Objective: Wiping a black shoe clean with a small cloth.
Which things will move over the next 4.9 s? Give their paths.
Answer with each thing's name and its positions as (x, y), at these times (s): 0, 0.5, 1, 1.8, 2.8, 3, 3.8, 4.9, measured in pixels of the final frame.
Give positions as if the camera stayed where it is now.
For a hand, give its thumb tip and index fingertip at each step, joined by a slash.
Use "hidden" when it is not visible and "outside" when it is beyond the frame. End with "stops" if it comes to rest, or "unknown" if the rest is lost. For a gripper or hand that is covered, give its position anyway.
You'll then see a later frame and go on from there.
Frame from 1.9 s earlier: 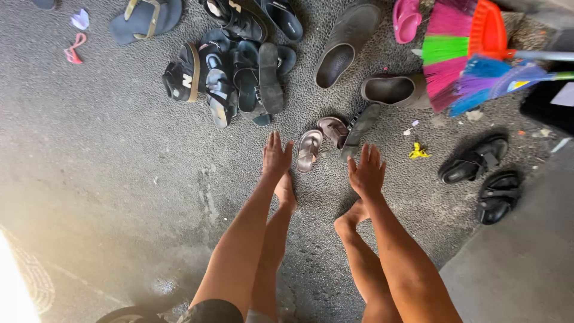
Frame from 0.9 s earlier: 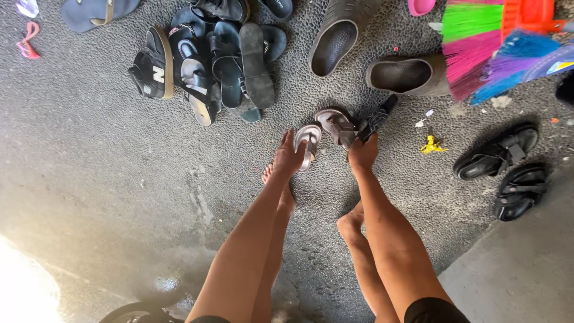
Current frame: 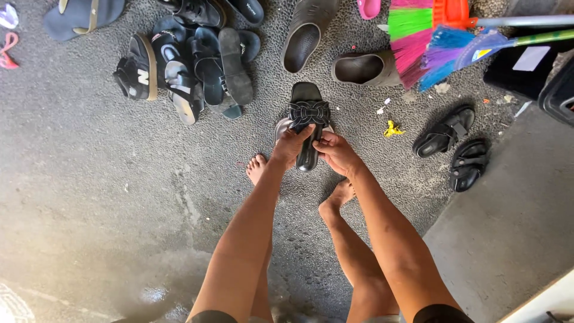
black slide sandal with braided strap: (308, 124) (279, 133) (268, 117) (271, 115) (279, 129) (270, 115) (254, 135) (81, 291)
black slide sandal with braided strap: (235, 66) (235, 66) (262, 46) (285, 63) (224, 117) (228, 113) (183, 250) hidden
left hand: (311, 126)/(313, 127) (282, 132)/(289, 134) (272, 118)/(277, 116) (278, 117)/(282, 115) (281, 126)/(283, 124) (278, 118)/(281, 117) (254, 143)/(246, 139) (122, 281)/(95, 296)
right hand: (315, 142)/(311, 138) (318, 126)/(320, 123) (287, 84)/(317, 57) (319, 95)/(324, 82) (289, 68)/(286, 80) (307, 93)/(303, 101) (326, 135)/(328, 130) (294, 308)/(307, 286)

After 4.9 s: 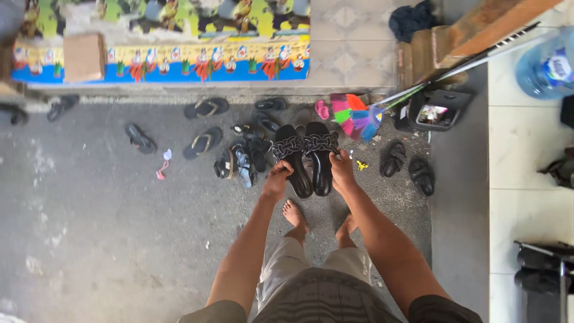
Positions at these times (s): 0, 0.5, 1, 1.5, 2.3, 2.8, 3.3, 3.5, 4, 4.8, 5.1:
black slide sandal with braided strap: (291, 160) (272, 177) (303, 206) (390, 239) (481, 268) (512, 263) (516, 272) (525, 286) (540, 307) (543, 249) (537, 214)
black slide sandal with braided strap: (320, 158) (306, 175) (335, 208) (416, 256) (495, 299) (509, 292) (511, 299) (521, 312) outside (530, 268) (521, 236)
left hand: (292, 170)/(291, 170) (278, 178)/(276, 178) (303, 199)/(302, 199) (375, 224)/(375, 224) (448, 247)/(452, 246) (472, 245)/(479, 243) (477, 252)/(486, 251) (484, 264)/(493, 264) (496, 279)/(507, 277) (495, 235)/(506, 227) (494, 206)/(497, 192)
right hand: (330, 151)/(330, 149) (321, 164)/(321, 162) (353, 196)/(353, 193) (429, 245)/(428, 238) (493, 290)/(494, 285) (499, 291)/(501, 286) (498, 296)/(499, 292) (507, 306)/(508, 302) (520, 317)/(519, 312) (512, 268)/(510, 265) (503, 239)/(501, 237)

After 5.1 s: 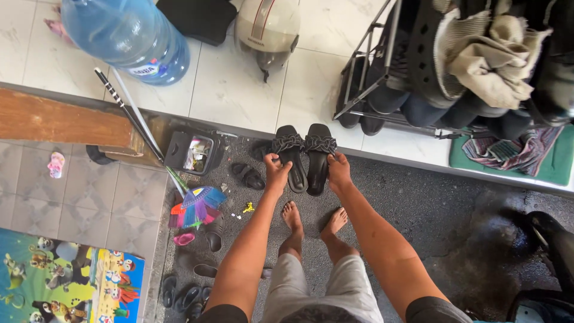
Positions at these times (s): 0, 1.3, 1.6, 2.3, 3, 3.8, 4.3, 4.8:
black slide sandal with braided strap: (291, 157) (277, 93) (281, 93) (294, 95) stops
black slide sandal with braided strap: (318, 158) (299, 93) (308, 99) stops
black lace-up shoe: (374, 119) (374, 119) (374, 119) (375, 113) (401, 154) (460, 115) (456, 106) (459, 109)
left hand: (291, 162)/(278, 155) (276, 112)/(277, 105) (289, 127)/(272, 111) (327, 145)/(317, 133) (381, 156)/(367, 142) (432, 137)/(431, 118) (432, 123)/(431, 102) (428, 130)/(428, 106)
right hand: (329, 153)/(328, 151) (311, 100)/(310, 94) (337, 125)/(334, 124) (378, 122)/(374, 121) (397, 188)/(392, 185) (447, 139)/(443, 135) (451, 113)/(449, 115) (454, 110)/(450, 108)

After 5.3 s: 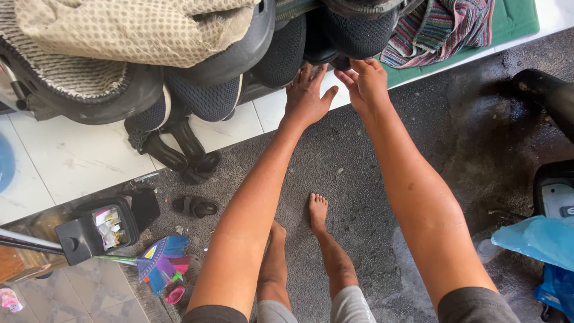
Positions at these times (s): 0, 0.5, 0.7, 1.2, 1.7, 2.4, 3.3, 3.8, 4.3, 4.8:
black lace-up shoe: (218, 107) (218, 107) (218, 107) (218, 107) (245, 119) (285, 136) (306, 73) (303, 70) (298, 70) (298, 69)
left hand: (337, 89)/(325, 57) (334, 90)/(327, 55) (334, 92)/(321, 58) (261, 114)/(245, 87) (234, 104)/(226, 77) (242, 108)/(221, 85) (284, 83)/(276, 68) (289, 82)/(278, 65) (289, 82)/(277, 65) (291, 87)/(280, 70)
right hand: (355, 56)/(356, 56) (352, 52)/(354, 51) (357, 56)/(355, 58) (269, 107)/(265, 105) (237, 103)/(232, 87) (315, 167)/(311, 162) (319, 69)/(313, 69) (312, 55)/(305, 58) (313, 56)/(310, 63) (312, 54)/(313, 61)

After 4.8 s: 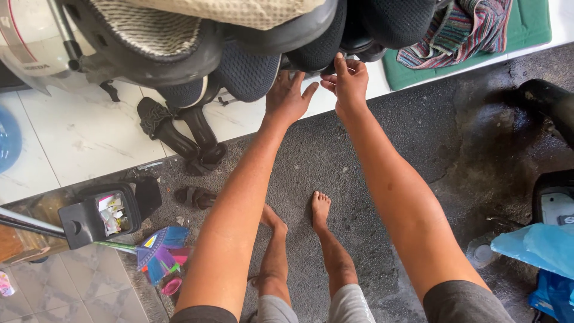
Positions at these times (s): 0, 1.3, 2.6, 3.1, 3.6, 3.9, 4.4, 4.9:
black slide sandal with braided strap: (197, 124) (193, 119) (137, 317) outside outside outside outside hidden
left hand: (316, 86)/(305, 68) (218, 184)/(226, 182) (178, 208)/(222, 177) (154, 286)/(234, 228) (214, 298)/(286, 224) outside/(303, 314) outside outside
right hand: (340, 53)/(339, 60) (233, 137)/(235, 142) (331, 170)/(418, 124) outside outside outside unknown

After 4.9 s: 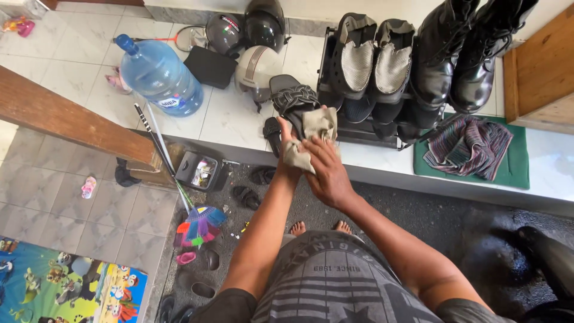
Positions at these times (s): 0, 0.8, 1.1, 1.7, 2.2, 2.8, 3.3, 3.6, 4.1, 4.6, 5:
black slide sandal with braided strap: (295, 112) (312, 134) (315, 138) (307, 128) (298, 128) (294, 124) (297, 111) (297, 132) (311, 130) (312, 149) (311, 131)
small beige cloth: (311, 136) (340, 69) (313, 80) (393, 59) (305, 110) (424, 110) (304, 143) (350, 118) (372, 58) (310, 103) (366, 73)
left hand: (277, 115)/(325, 116) (292, 130)/(332, 138) (295, 130)/(334, 143) (280, 130)/(325, 129) (284, 130)/(304, 120) (287, 123)/(303, 129) (288, 126)/(300, 114) (284, 122)/(310, 133) (301, 132)/(311, 128) (297, 129)/(316, 115) (321, 140)/(312, 113)
right hand: (307, 173)/(301, 150) (339, 79)/(336, 63) (323, 96)/(316, 84) (413, 77)/(401, 55) (305, 148)/(300, 128) (424, 114)/(433, 79) (318, 170)/(305, 156) (359, 101)/(357, 82) (380, 50)/(380, 35) (308, 119)/(309, 93) (376, 68)/(370, 56)

